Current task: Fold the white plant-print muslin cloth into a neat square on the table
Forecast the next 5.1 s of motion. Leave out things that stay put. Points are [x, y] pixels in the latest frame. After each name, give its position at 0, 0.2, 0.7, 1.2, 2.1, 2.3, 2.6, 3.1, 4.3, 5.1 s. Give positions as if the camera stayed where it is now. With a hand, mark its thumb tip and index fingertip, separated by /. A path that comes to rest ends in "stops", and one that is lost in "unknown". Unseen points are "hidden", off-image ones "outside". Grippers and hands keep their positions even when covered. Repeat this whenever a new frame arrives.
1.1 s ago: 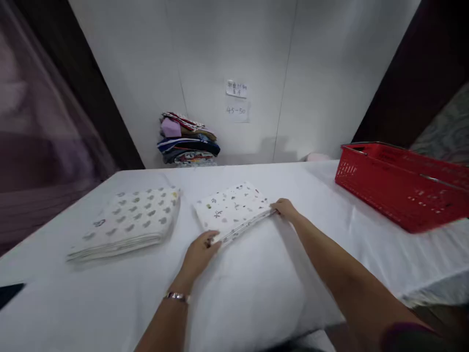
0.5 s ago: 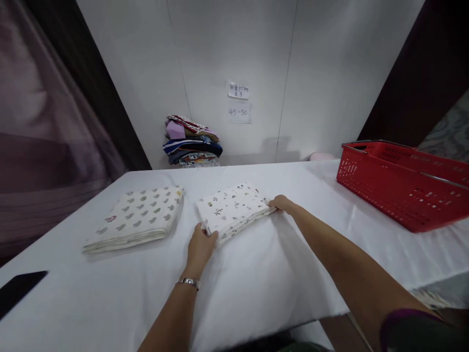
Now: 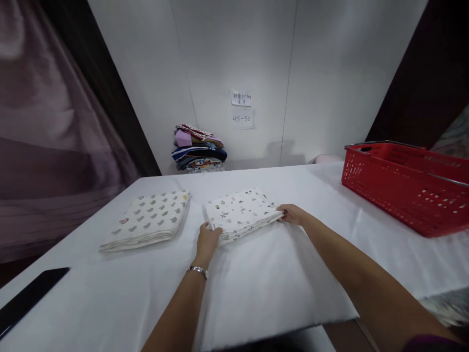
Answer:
white plant-print muslin cloth: [242, 213] [245, 217] [254, 192] [258, 200] [280, 175] [280, 177] [259, 181] [271, 171] [275, 167] [235, 227]
left hand: [221, 228]/[209, 222] [219, 227]/[210, 222] [221, 179]/[218, 178] [228, 186]/[224, 182] [244, 154]/[245, 148] [240, 157]/[242, 152] [229, 154]/[229, 147] [243, 141]/[246, 131] [249, 132]/[260, 112] [231, 160]/[249, 147]
right hand: [277, 210]/[277, 210] [280, 212]/[280, 214] [288, 182]/[289, 184] [288, 199]/[288, 195] [328, 171]/[324, 164] [331, 167]/[326, 161] [302, 185]/[300, 178] [320, 180]/[320, 170] [312, 195]/[315, 180] [277, 236]/[272, 217]

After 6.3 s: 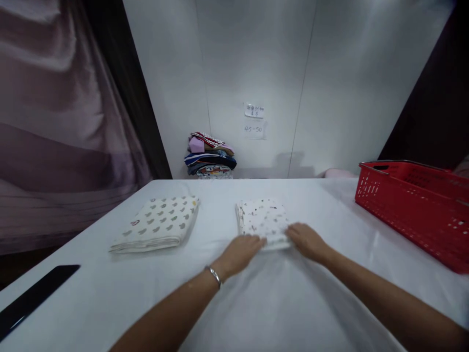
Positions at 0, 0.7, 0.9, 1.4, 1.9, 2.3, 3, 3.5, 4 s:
white plant-print muslin cloth: [263, 221] [266, 239] [267, 244] [263, 244] stops
left hand: [253, 244]/[266, 239] [257, 254]/[259, 251] [245, 230]/[245, 229] [244, 232]/[242, 234] [243, 230]/[242, 236] [241, 230]/[241, 237] [242, 230]/[243, 237] stops
right hand: [294, 235]/[284, 234] [298, 262]/[284, 255] [261, 226]/[259, 228] [243, 212]/[244, 215] [244, 212]/[245, 218] [245, 209]/[244, 213] [243, 214]/[244, 217] [244, 212]/[243, 216] [240, 216]/[241, 218]

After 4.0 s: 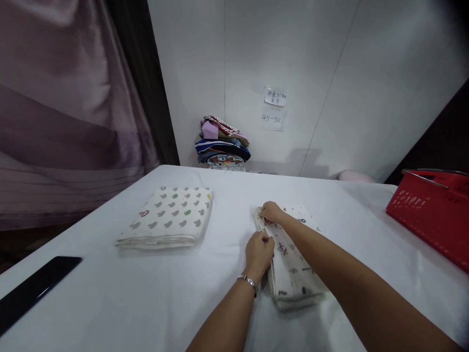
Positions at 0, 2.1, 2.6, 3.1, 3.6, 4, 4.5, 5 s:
white plant-print muslin cloth: [291, 255] [289, 254] [291, 258] [294, 257] [294, 257] [299, 257] [303, 249] [303, 248]
left hand: [269, 239]/[270, 244] [274, 239]/[270, 250] [277, 251]/[268, 245] [278, 271]/[271, 259] [277, 272]/[275, 264] [270, 248]/[272, 250] [273, 240]/[271, 245] [273, 242]/[269, 245]
right hand: [261, 216]/[262, 218] [260, 213]/[262, 217] [259, 215]/[262, 219] [261, 218]/[259, 217] [263, 221]/[257, 215] [282, 239]/[276, 228] [287, 257]/[279, 246] [289, 259]/[280, 247]

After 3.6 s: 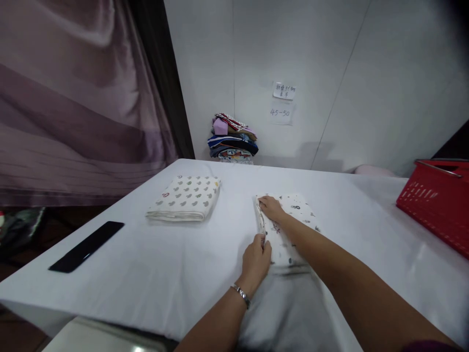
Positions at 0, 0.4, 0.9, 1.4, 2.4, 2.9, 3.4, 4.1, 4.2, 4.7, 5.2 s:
white plant-print muslin cloth: [285, 235] [290, 234] [294, 228] [294, 228] [291, 227] [291, 227] [291, 226] [295, 229] stops
left hand: [266, 243]/[267, 238] [263, 225]/[265, 227] [267, 220]/[265, 224] [267, 222]/[264, 224] [264, 203]/[263, 209] [262, 197]/[259, 201] [261, 198]/[258, 202] [264, 248]/[262, 256] [262, 253]/[263, 260] [265, 260]/[268, 263] [270, 253]/[269, 258]
right hand: [261, 205]/[257, 200] [276, 220]/[272, 211] [278, 233]/[273, 225] [279, 235]/[273, 225] [279, 235]/[272, 227] [278, 235]/[272, 226] [279, 234]/[272, 226] [281, 262]/[272, 250] [281, 270]/[272, 255] [295, 261]/[279, 252] [297, 265]/[281, 258]

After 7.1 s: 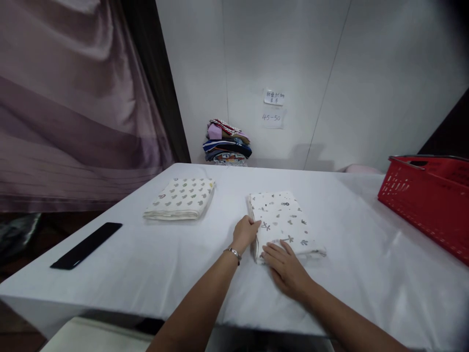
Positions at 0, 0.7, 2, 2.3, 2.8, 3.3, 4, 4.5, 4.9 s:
white plant-print muslin cloth: [281, 222] [279, 222] [278, 220] [277, 222] [279, 222] [279, 224] [301, 222] [304, 220] [303, 219]
left hand: [259, 222]/[254, 226] [254, 205]/[252, 208] [252, 194]/[249, 196] [252, 192]/[250, 196] [252, 198]/[246, 198] [255, 213]/[249, 209] [258, 219]/[259, 220] [258, 214]/[260, 214] [257, 213]/[259, 214]
right hand: [276, 268]/[260, 256] [273, 270]/[257, 255] [274, 269]/[257, 254] [272, 265]/[257, 253] [273, 270]/[258, 251] [305, 229]/[309, 217] [307, 225]/[301, 219] [278, 222]/[275, 222] [265, 214]/[266, 219]

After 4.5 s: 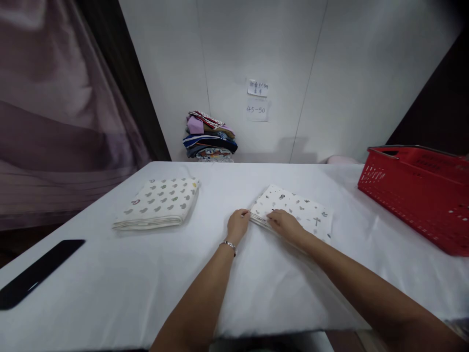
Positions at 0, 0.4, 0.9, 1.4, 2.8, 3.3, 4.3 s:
right hand: [270, 220]/[266, 221] [256, 214]/[257, 218] [255, 213]/[255, 217] [255, 215]/[256, 218] [257, 217]/[255, 219] [258, 217]/[257, 219] [252, 215]/[256, 218]

